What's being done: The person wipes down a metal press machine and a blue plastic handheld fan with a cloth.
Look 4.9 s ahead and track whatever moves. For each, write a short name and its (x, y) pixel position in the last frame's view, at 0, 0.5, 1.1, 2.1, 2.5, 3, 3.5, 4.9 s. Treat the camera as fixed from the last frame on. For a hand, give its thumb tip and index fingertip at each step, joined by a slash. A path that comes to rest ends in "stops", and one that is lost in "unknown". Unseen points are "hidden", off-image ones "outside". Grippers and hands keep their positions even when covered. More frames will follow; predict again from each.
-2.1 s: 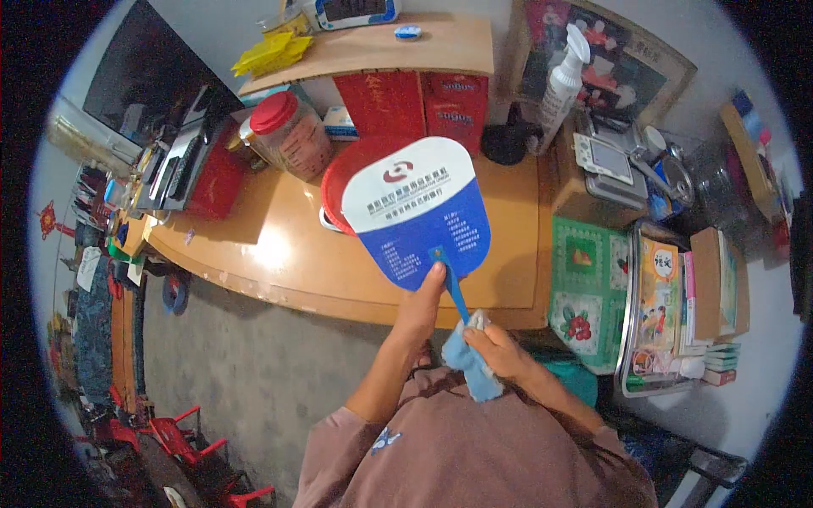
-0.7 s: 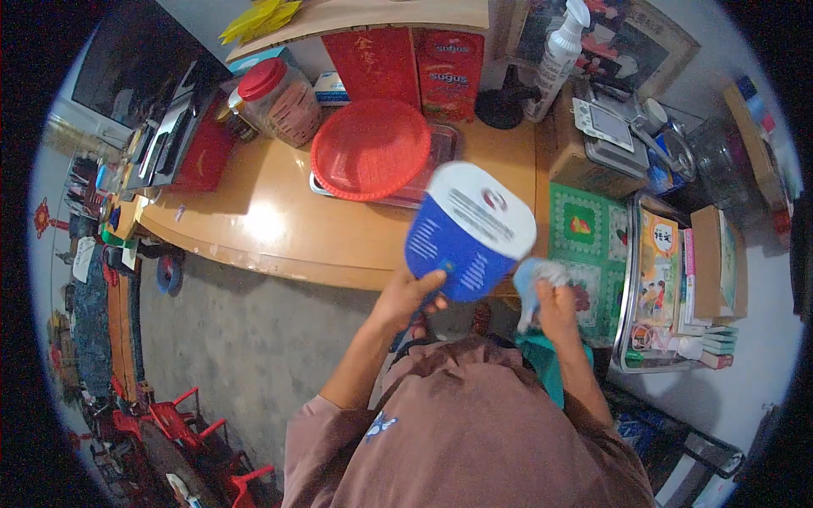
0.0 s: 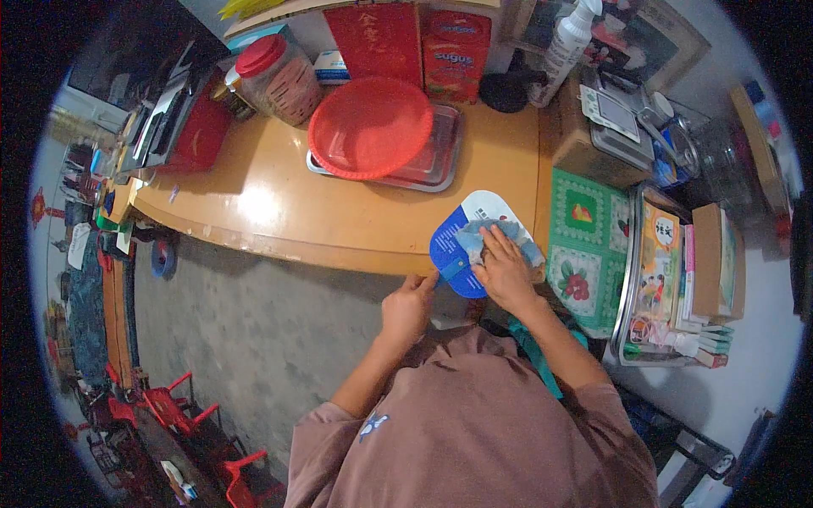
plastic handheld fan with blue handle: (476, 244) (477, 244) (477, 244) (479, 245) (483, 230) (485, 233) (482, 229) (502, 232)
blue and grey cloth: (500, 244) (505, 211) (506, 202) (522, 280) (488, 272) (496, 203) (518, 206) (566, 272)
left hand: (428, 293)/(434, 273) (424, 291)/(434, 276) (420, 298)/(432, 273) (424, 304)/(429, 275) (421, 288)/(431, 256) (425, 282)/(437, 258) stops
right hand: (476, 268)/(485, 252) (487, 223)/(486, 200) (486, 218)/(480, 195) (513, 299)/(501, 286) (478, 296)/(464, 278) (471, 217)/(473, 190) (495, 221)/(493, 195) (579, 271)/(577, 255)

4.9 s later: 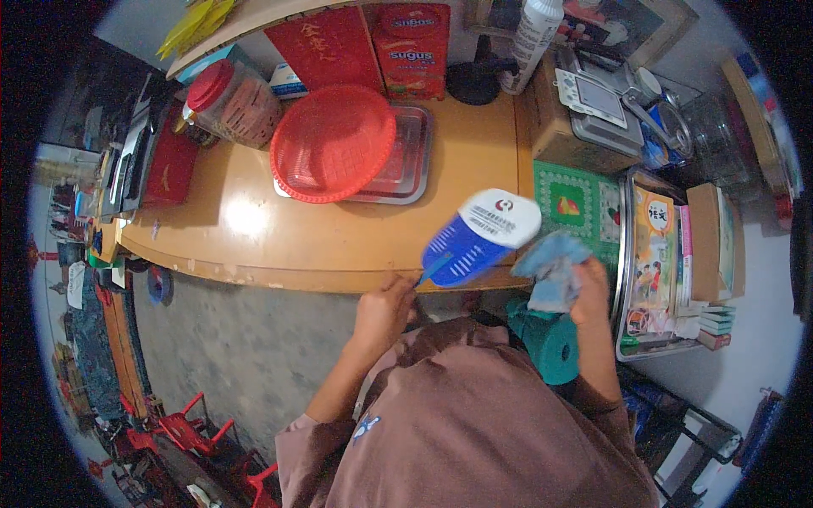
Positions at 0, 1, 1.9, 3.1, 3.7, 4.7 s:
plastic handheld fan with blue handle: (481, 237) (464, 240) (464, 242) (466, 236) (464, 238) (471, 240)
blue and grey cloth: (554, 269) (449, 250) (466, 255) (477, 276) (478, 221) (454, 267)
left hand: (407, 292)/(414, 276) (424, 298)/(422, 305) (418, 298)/(418, 306) (429, 295)/(433, 307) (430, 297)/(431, 308) (428, 297)/(427, 310)
right hand: (568, 268)/(565, 251) (431, 286)/(424, 256) (457, 285)/(447, 249) (473, 315)/(463, 303) (450, 230)/(457, 190) (446, 300)/(420, 277)

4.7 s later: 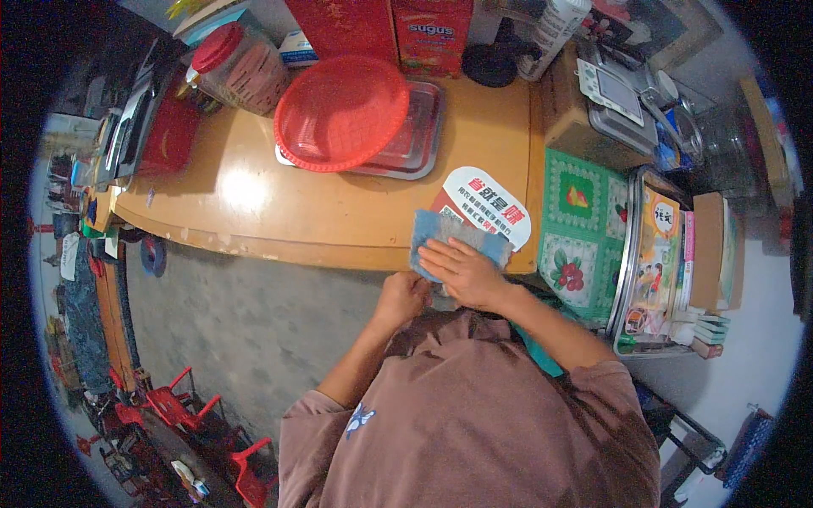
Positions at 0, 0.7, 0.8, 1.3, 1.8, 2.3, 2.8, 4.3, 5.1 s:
plastic handheld fan with blue handle: (476, 222) (474, 222) (475, 222) (473, 222) (469, 221) (469, 221) (477, 224) (308, 215) (302, 199)
blue and grey cloth: (457, 249) (475, 259) (503, 254) (471, 273) (511, 222) (458, 226) (469, 237) (381, 203) (310, 207)
left hand: (429, 278)/(426, 291) (426, 276)/(426, 287) (426, 276)/(427, 286) (427, 276)/(429, 286) (427, 276)/(428, 288) (427, 277)/(425, 290) (427, 279)/(427, 285) (314, 278)/(315, 272) (281, 270)/(272, 237)
right hand: (446, 283)/(422, 256) (465, 289)/(446, 266) (493, 278)/(478, 255) (465, 307)/(448, 288) (495, 232)/(494, 201) (436, 248)/(423, 216) (448, 268)/(444, 235) (399, 169)/(376, 174) (297, 248)/(292, 225)

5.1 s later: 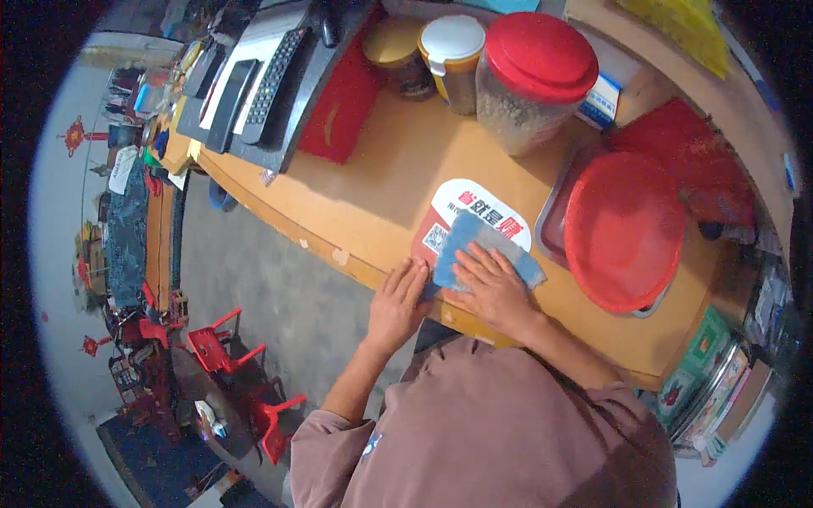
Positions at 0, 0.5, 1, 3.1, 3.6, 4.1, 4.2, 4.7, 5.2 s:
plastic handheld fan with blue handle: (470, 235) (445, 213) (463, 229) (451, 223) (458, 213) (449, 213) stops
blue and grey cloth: (484, 254) (457, 231) (523, 217) (458, 189) (467, 252) (460, 243) (468, 256) (485, 235) (496, 198)
left hand: (426, 303)/(428, 270) (444, 300)/(430, 264) (442, 297)/(440, 264) (430, 293)/(425, 283) (428, 288)/(423, 282) stops
right hand: (460, 295)/(458, 266) (434, 260)/(423, 236) (496, 233)/(501, 204) (440, 222)/(430, 196) (453, 288)/(439, 266) (437, 274)/(428, 250) (449, 288)/(438, 265) (461, 264)/(458, 236) (477, 220)/(476, 188)

